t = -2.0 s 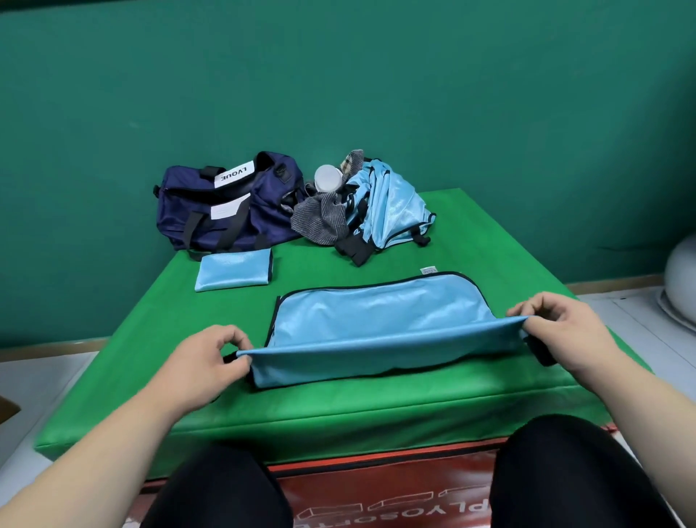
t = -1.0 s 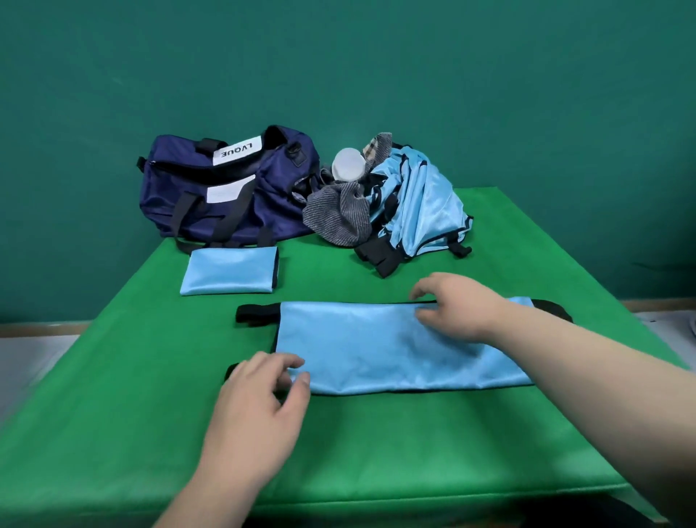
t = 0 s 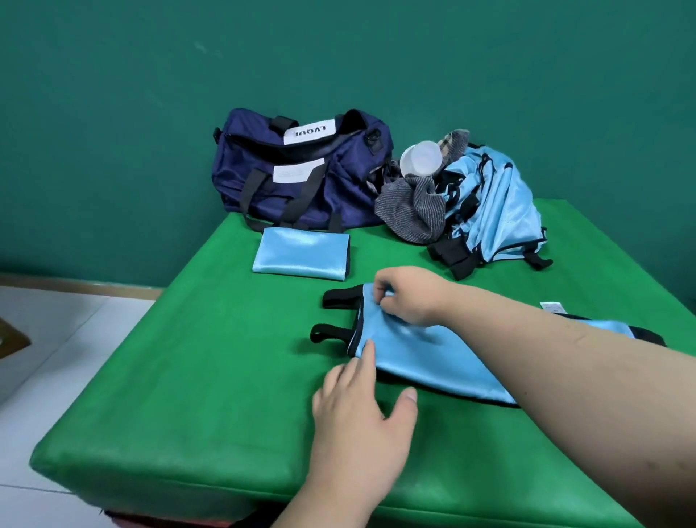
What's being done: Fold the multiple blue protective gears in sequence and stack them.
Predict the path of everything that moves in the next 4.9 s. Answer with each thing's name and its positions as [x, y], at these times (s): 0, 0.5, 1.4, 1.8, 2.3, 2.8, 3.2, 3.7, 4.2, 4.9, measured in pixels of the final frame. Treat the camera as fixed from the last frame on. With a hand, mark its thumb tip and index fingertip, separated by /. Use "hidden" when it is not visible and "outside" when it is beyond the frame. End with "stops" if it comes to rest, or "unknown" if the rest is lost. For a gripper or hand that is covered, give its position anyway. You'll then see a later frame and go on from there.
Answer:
light blue protective gear with black straps: [451, 354] [531, 272] outside [682, 189] [484, 381] [477, 383] [470, 376] [456, 378] [458, 379] [460, 371]
left hand: [413, 385]/[375, 333] [443, 192]/[447, 112] unknown
right hand: [387, 300]/[378, 301] [639, 131]/[625, 59] outside outside [573, 448]/[552, 404] [570, 453]/[536, 412] [544, 374]/[533, 365] [502, 299]/[493, 294] [501, 306]/[494, 303] [480, 305]/[469, 297]

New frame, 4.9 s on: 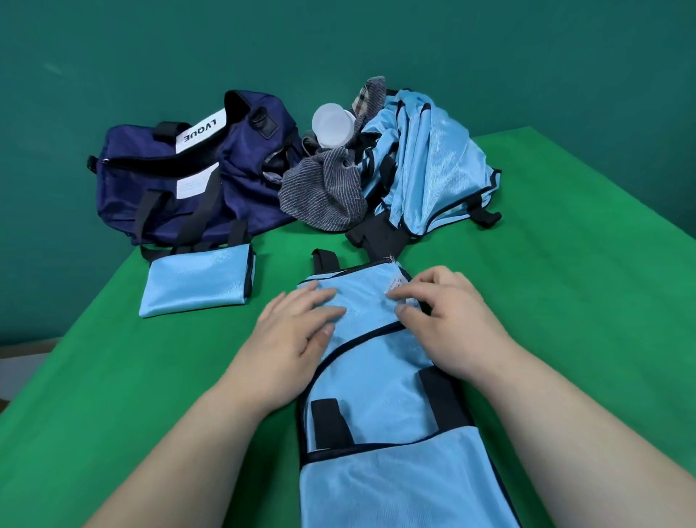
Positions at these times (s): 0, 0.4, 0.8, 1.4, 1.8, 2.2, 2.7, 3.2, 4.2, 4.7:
light blue protective gear with black straps: [381, 392] [380, 392] [383, 390] [385, 399] [382, 426] [376, 469] [377, 449] [380, 432] [384, 451] [380, 437]
left hand: [331, 324]/[345, 310] [327, 339]/[348, 301] [329, 329]/[340, 289] [325, 324]/[339, 285] [287, 423]/[304, 377] outside outside/[336, 490] outside/[339, 461] outside/[319, 492] outside/[330, 494]
right hand: [395, 301]/[384, 292] [406, 296]/[392, 293] [425, 293]/[408, 291] [395, 312]/[393, 275] [450, 377]/[437, 360] [496, 520]/[470, 464] [483, 502]/[457, 470] [476, 464]/[456, 461] [487, 473]/[467, 475] [480, 485]/[440, 465]

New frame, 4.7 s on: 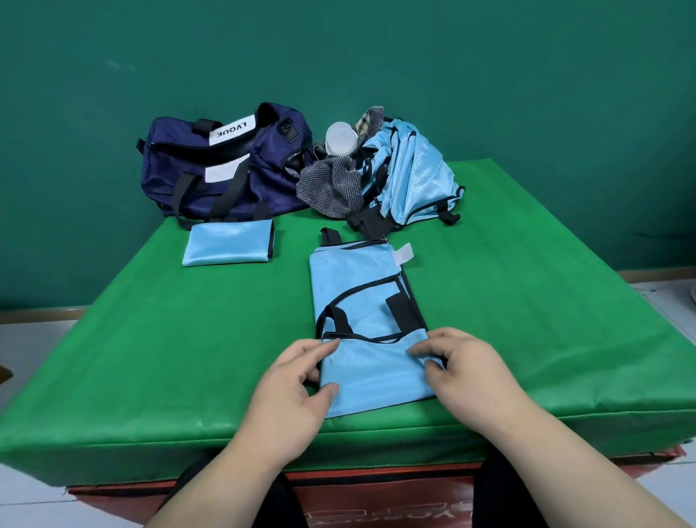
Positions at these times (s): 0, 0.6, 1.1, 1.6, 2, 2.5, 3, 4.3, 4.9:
light blue protective gear with black straps: [370, 330] [369, 329] [369, 329] [368, 313] [361, 290] [361, 296] [397, 380] [390, 372] [385, 370]
left hand: [334, 384]/[342, 345] [333, 384]/[339, 344] [333, 383]/[338, 342] [326, 341]/[322, 290] [311, 273]/[316, 241] [313, 278]/[319, 252] [347, 354]/[349, 318] [371, 378]/[364, 310] [369, 377]/[364, 310]
right hand: [428, 361]/[405, 351] [424, 360]/[405, 338] [425, 356]/[408, 337] [408, 301]/[407, 287] [391, 256]/[376, 234] [382, 265]/[375, 244] [426, 313]/[415, 286] [399, 404]/[411, 319] [364, 439]/[391, 338]

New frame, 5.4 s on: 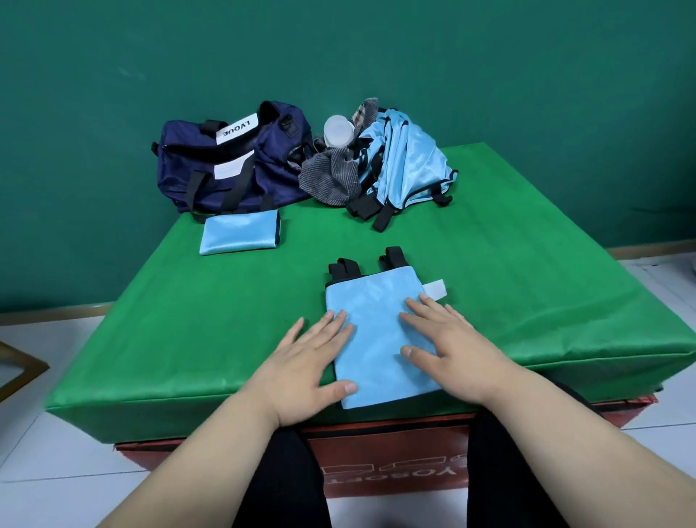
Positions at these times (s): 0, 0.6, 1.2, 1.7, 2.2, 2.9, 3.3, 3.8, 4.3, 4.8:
light blue protective gear with black straps: [381, 335] [387, 334] [384, 327] [383, 319] [381, 313] [381, 313] [384, 317] [382, 319] [379, 320] [348, 321]
left hand: [356, 384]/[353, 318] [356, 433]/[369, 353] [364, 402]/[367, 356] [336, 341]/[334, 339] [340, 304]/[313, 270] [380, 326]/[376, 294] [363, 323]/[364, 292] [346, 314]/[344, 290] [341, 324]/[341, 293] [298, 336]/[296, 299]
right hand: [404, 346]/[398, 308] [439, 401]/[415, 340] [448, 357]/[440, 351] [433, 324]/[433, 323] [418, 279]/[425, 272] [394, 301]/[389, 282] [399, 309]/[405, 276] [412, 305]/[410, 281] [424, 311]/[408, 283] [389, 321]/[381, 283]

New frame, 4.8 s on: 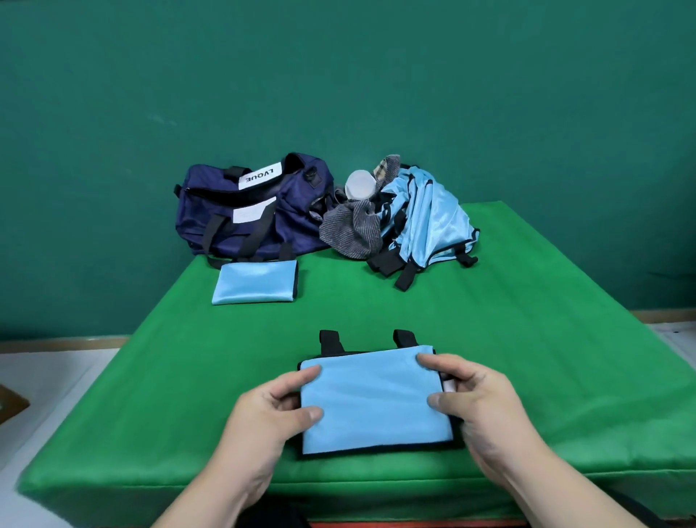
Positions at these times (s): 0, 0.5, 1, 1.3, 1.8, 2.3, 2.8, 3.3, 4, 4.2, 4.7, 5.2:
light blue protective gear with black straps: [374, 400] [260, 302] [257, 276] stops
light blue protective gear with black straps: [435, 221] [435, 221] [435, 221] [435, 221] [435, 221] [435, 221] [435, 221] [433, 222] [486, 256] [507, 282] [503, 350] [510, 347]
left hand: [323, 423]/[320, 374] [218, 314]/[222, 281] [223, 286]/[230, 264] [222, 282]/[235, 260] [223, 283]/[238, 258] [219, 282]/[215, 252] [377, 306]/[373, 275] [434, 290]/[431, 265] [447, 321]/[442, 290] [452, 356]/[443, 315] [466, 490]/[444, 402] [540, 489]/[527, 430]
right hand: [422, 404]/[417, 362] [306, 308]/[296, 277] [293, 281]/[284, 261] [293, 284]/[280, 259] [289, 281]/[280, 255] [292, 280]/[284, 245] [418, 283]/[407, 255] [464, 260]/[458, 238] [527, 302]/[521, 298] [522, 348]/[520, 348] [487, 468]/[467, 433] [593, 458]/[568, 422]

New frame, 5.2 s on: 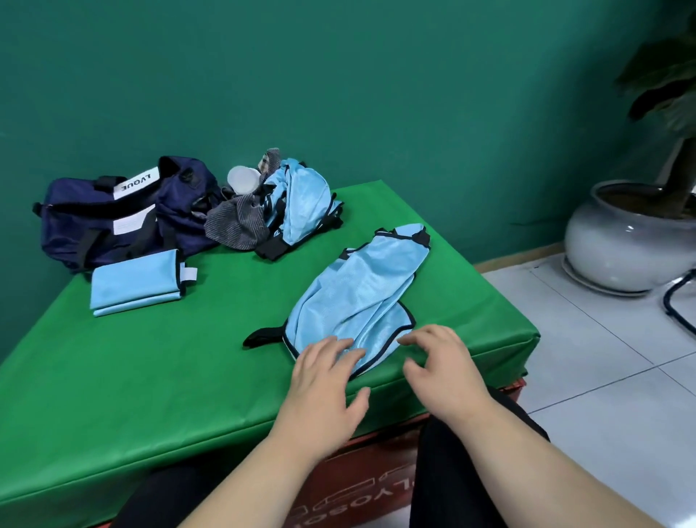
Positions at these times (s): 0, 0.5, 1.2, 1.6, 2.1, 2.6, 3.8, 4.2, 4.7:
light blue protective gear with black straps: [357, 296] [349, 300] [335, 304] [341, 294] [327, 306] [320, 314] [312, 315] [314, 296] [323, 293]
left hand: [367, 391]/[363, 354] [344, 380]/[350, 372] [356, 371]/[358, 356] [294, 332]/[299, 327] [323, 370]/[323, 369] [265, 378]/[268, 365] [307, 370]/[303, 338] [273, 336]/[272, 340] [256, 318]/[262, 312]
right hand: [409, 361]/[396, 341] [400, 361]/[382, 337] [383, 373]/[368, 349] [356, 356]/[353, 326] [364, 360]/[357, 329] [360, 363]/[348, 332] [333, 304]/[327, 293] [336, 351]/[330, 336] [324, 336]/[314, 315]

